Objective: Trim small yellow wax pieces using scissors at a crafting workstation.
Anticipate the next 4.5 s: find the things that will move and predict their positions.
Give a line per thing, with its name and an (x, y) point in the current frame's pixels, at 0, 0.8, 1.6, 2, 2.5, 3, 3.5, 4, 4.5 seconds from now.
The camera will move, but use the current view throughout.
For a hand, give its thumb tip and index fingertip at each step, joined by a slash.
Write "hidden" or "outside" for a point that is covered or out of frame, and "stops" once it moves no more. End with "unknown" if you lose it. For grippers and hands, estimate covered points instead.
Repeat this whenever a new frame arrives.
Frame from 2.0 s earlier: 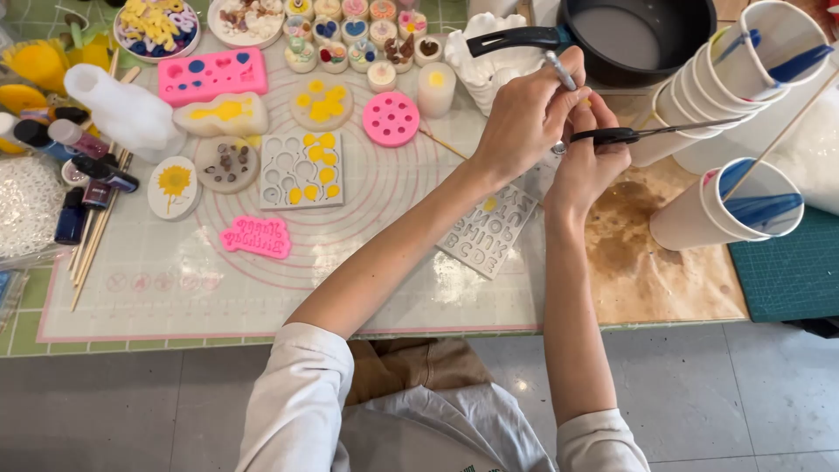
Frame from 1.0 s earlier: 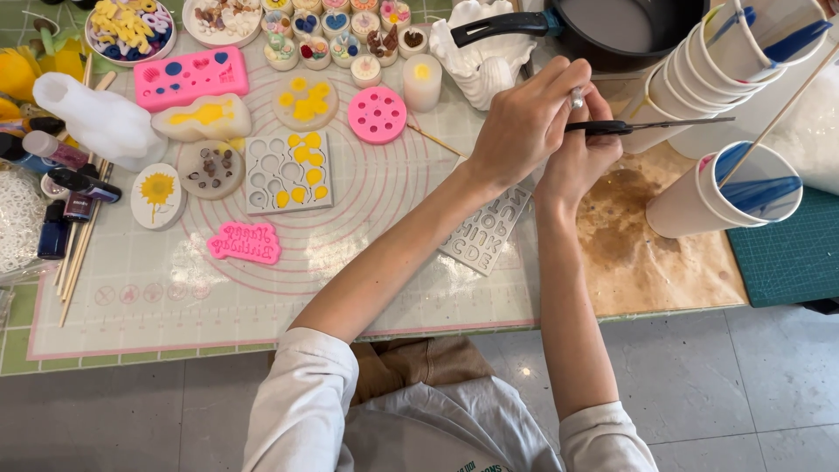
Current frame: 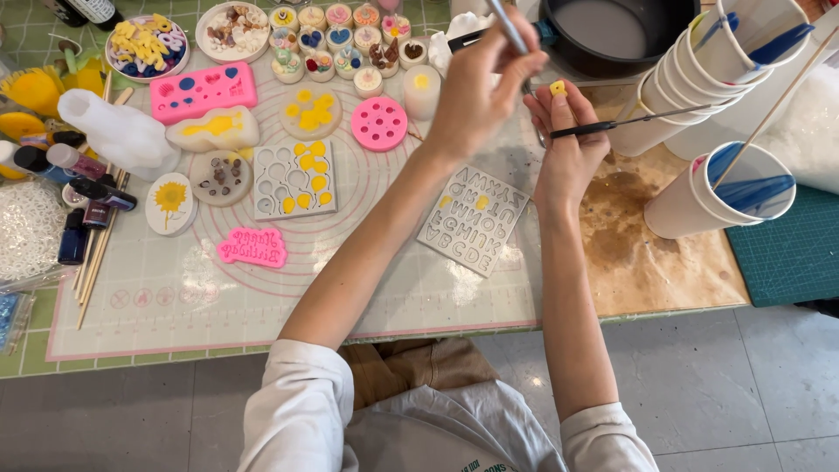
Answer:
black-handled scissors: (615, 125) (600, 120) (596, 125) (594, 127) (596, 124) (599, 126) (597, 126) (621, 148) (614, 136)
slim silver craft knife: (511, 33) (454, 61) (459, 62) (470, 70) (461, 62) (460, 77) (458, 62) (520, 90) (489, 142)
small yellow wax letter: (557, 88) (541, 87) (531, 90) (528, 94) (529, 97) (526, 97) (524, 99) (566, 90) (548, 92)
left hand: (542, 57)/(535, 53) (467, 112)/(452, 106) (481, 55)/(490, 60) (480, 57)/(492, 67) (484, 58)/(491, 64) (476, 68)/(488, 74) (477, 64)/(487, 68) (496, 128)/(489, 120) (535, 93)/(533, 83)
right hand: (562, 95)/(559, 81) (545, 97)/(541, 88) (539, 99)/(535, 77) (535, 101)/(531, 80) (540, 108)/(532, 83) (534, 108)/(525, 85) (533, 109)/(523, 89) (571, 102)/(574, 85) (552, 99)/(549, 87)

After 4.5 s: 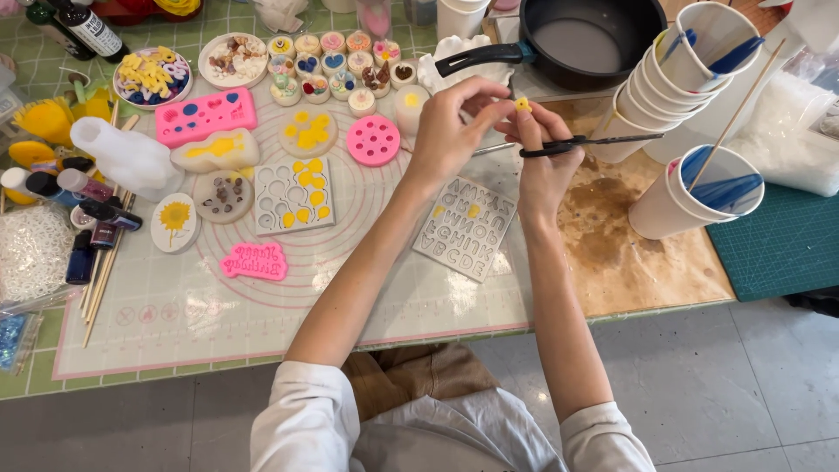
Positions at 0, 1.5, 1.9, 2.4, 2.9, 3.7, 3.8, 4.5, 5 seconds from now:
black-handled scissors: (586, 142) (501, 152) (492, 153) (516, 129) (495, 151) (519, 156) (517, 159) (507, 161) (482, 181)
small yellow wax letter: (473, 210) (473, 210) (473, 210) (473, 210) (473, 210) (472, 209) (471, 209) (463, 213) (436, 172)
left hand: (509, 106)/(507, 97) (200, 23)/(194, 6) (152, 57)/(136, 43) (399, 170)/(389, 161) (461, 216)/(471, 204) (485, 222)/(464, 210) (485, 219)/(461, 211) (462, 205)/(461, 196) (433, 168)/(430, 151)
right hand: (526, 111)/(523, 100) (490, 165)/(506, 160) (481, 173)/(492, 148) (496, 142)/(505, 159) (489, 179)/(508, 195) (490, 193)/(509, 188) (488, 195)/(506, 191) (498, 191)/(510, 196) (486, 210)/(502, 211)

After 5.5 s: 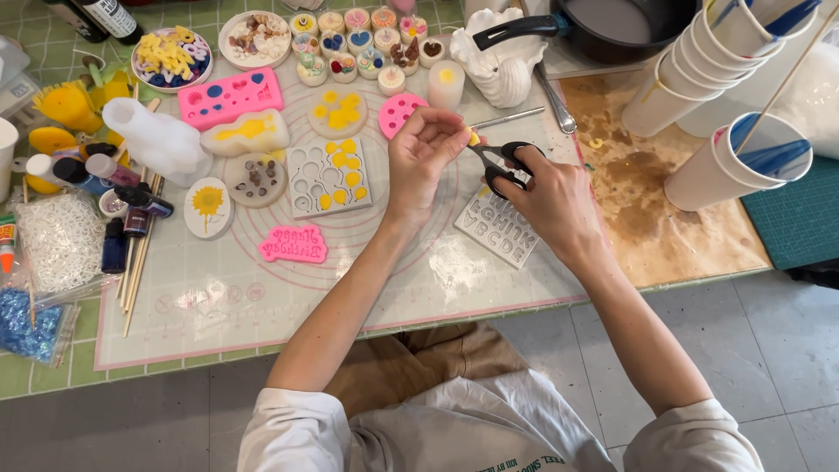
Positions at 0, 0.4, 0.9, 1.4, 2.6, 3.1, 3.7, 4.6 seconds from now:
black-handled scissors: (488, 157) (542, 164) (562, 175) (586, 180) (596, 200) (604, 190) (587, 194) (589, 191)
small yellow wax letter: (473, 138) (489, 124) (575, 135) (602, 142) (585, 155) (577, 140) (585, 126) (586, 129)
left hand: (463, 134)/(455, 122) (480, 122)/(472, 114) (565, 132)/(550, 134) (585, 141)/(571, 144) (580, 144)/(567, 141) (567, 142)/(564, 133) (570, 130)/(575, 120) (573, 134)/(576, 124)
right hand: (496, 181)/(512, 160) (522, 182)/(514, 200) (537, 197)/(534, 214) (563, 200)/(555, 216) (581, 218)/(606, 249) (588, 198)/(587, 228) (563, 212)/(572, 231) (562, 205)/(585, 237)

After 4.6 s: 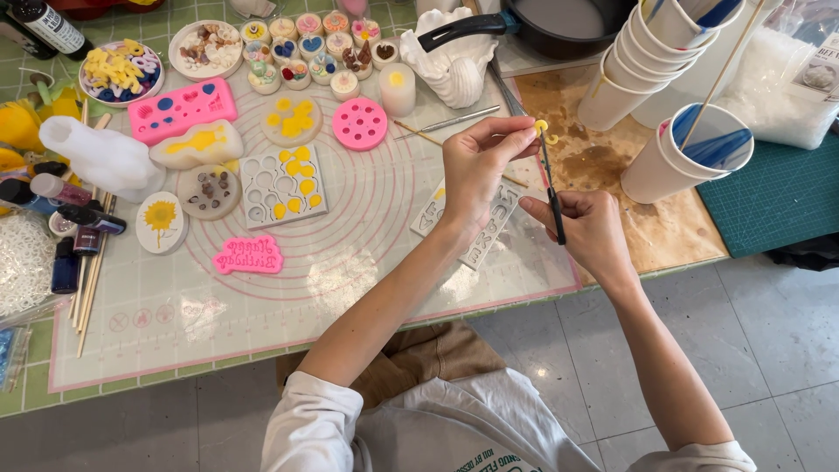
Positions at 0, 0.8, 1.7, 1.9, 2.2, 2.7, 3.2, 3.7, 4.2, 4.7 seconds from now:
black-handled scissors: (551, 187) (559, 183) (488, 170) (478, 171) (499, 156) (597, 192) (572, 194) (505, 190) (523, 201) (614, 173)
small yellow wax letter: (540, 126) (512, 120) hidden hidden hidden hidden hidden hidden hidden hidden
small yellow wax letter: (439, 193) (439, 193) (439, 193) (439, 193) (439, 193) hidden hidden hidden (494, 193) (540, 184)
light gray alphabet silicone mold: (468, 218) (468, 218) (468, 218) (468, 218) (468, 218) (468, 218) (474, 222) (471, 224) (482, 221) (452, 189)
left hand: (528, 131)/(532, 121) (500, 121)/(503, 106) (110, 50)/(83, 45) (113, 40)/(95, 36) (365, 76)/(374, 61) (579, 130)/(550, 157) (450, 183)/(440, 182) (455, 203)/(454, 191) (470, 196)/(469, 173) (419, 177)/(410, 149)
right hand: (524, 203)/(550, 233) (539, 208)/(578, 229) (498, 198)/(509, 187) (491, 196)/(497, 173) (496, 179)/(527, 165) (601, 225)/(618, 224) (534, 218)/(549, 207) (471, 209)/(488, 194) (492, 201)/(514, 201) (554, 183)/(573, 187)

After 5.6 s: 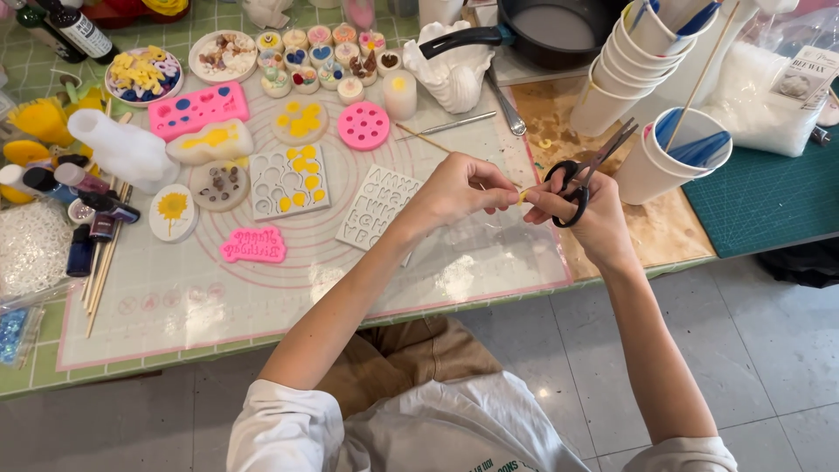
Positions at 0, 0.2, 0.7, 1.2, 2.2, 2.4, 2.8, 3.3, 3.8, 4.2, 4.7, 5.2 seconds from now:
black-handled scissors: (587, 172) (595, 167) (558, 199) (557, 202) (557, 202) (563, 193) (595, 164) (602, 159) (558, 218) stops
small yellow wax letter: (523, 194) (526, 188) (516, 142) (528, 149) (528, 149) (529, 149) (546, 192) (547, 179) (520, 168) (521, 183) stops
left hand: (516, 198)/(515, 198) (522, 189)/(519, 191) (507, 140)/(510, 145) (521, 144)/(521, 152) (522, 149)/(521, 156) (521, 147)/(520, 154) (539, 190)/(537, 194) (542, 170)/(541, 180) (513, 152)/(507, 162) (512, 170)/(510, 178) (518, 174)/(511, 184) (519, 177)/(513, 185)
right hand: (536, 193)/(556, 196) (540, 187)/(560, 186) (537, 220)/(556, 227) (539, 229)/(563, 239) (536, 224)/(575, 244) (544, 211)/(563, 234) (559, 185)/(556, 196) (559, 173)/(552, 184) (547, 249)/(571, 256) (552, 246)/(601, 252) (556, 249)/(609, 253) (557, 248)/(601, 259)

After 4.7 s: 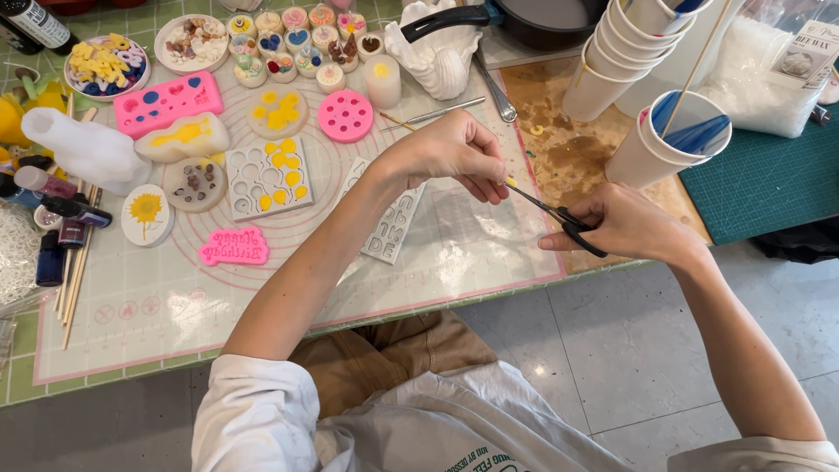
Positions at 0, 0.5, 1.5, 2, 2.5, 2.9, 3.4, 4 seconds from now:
black-handled scissors: (552, 211) (554, 213) (538, 139) (514, 122) (477, 120) (486, 123) (444, 174) (433, 164)
small yellow wax letter: (510, 181) (514, 183) (488, 160) hidden hidden hidden hidden hidden
gray balloon silicone mold with yellow wax: (269, 177) (269, 177) (269, 177) (269, 177) (269, 177) (269, 177) (269, 177) (284, 186)
left hand: (504, 172)/(498, 181) (506, 173)/(500, 182) (479, 159)/(476, 156) (117, 28)/(118, 32) (95, 22)/(90, 17) (233, 105)/(221, 100) (280, 221)/(284, 207) (302, 206)/(282, 137)
right hand: (546, 245)/(601, 247) (547, 245)/(593, 253) (498, 158)/(496, 167) (485, 146)/(489, 144) (452, 143)/(454, 144) (454, 146)/(460, 153) (420, 194)/(445, 187) (400, 188)/(403, 178)

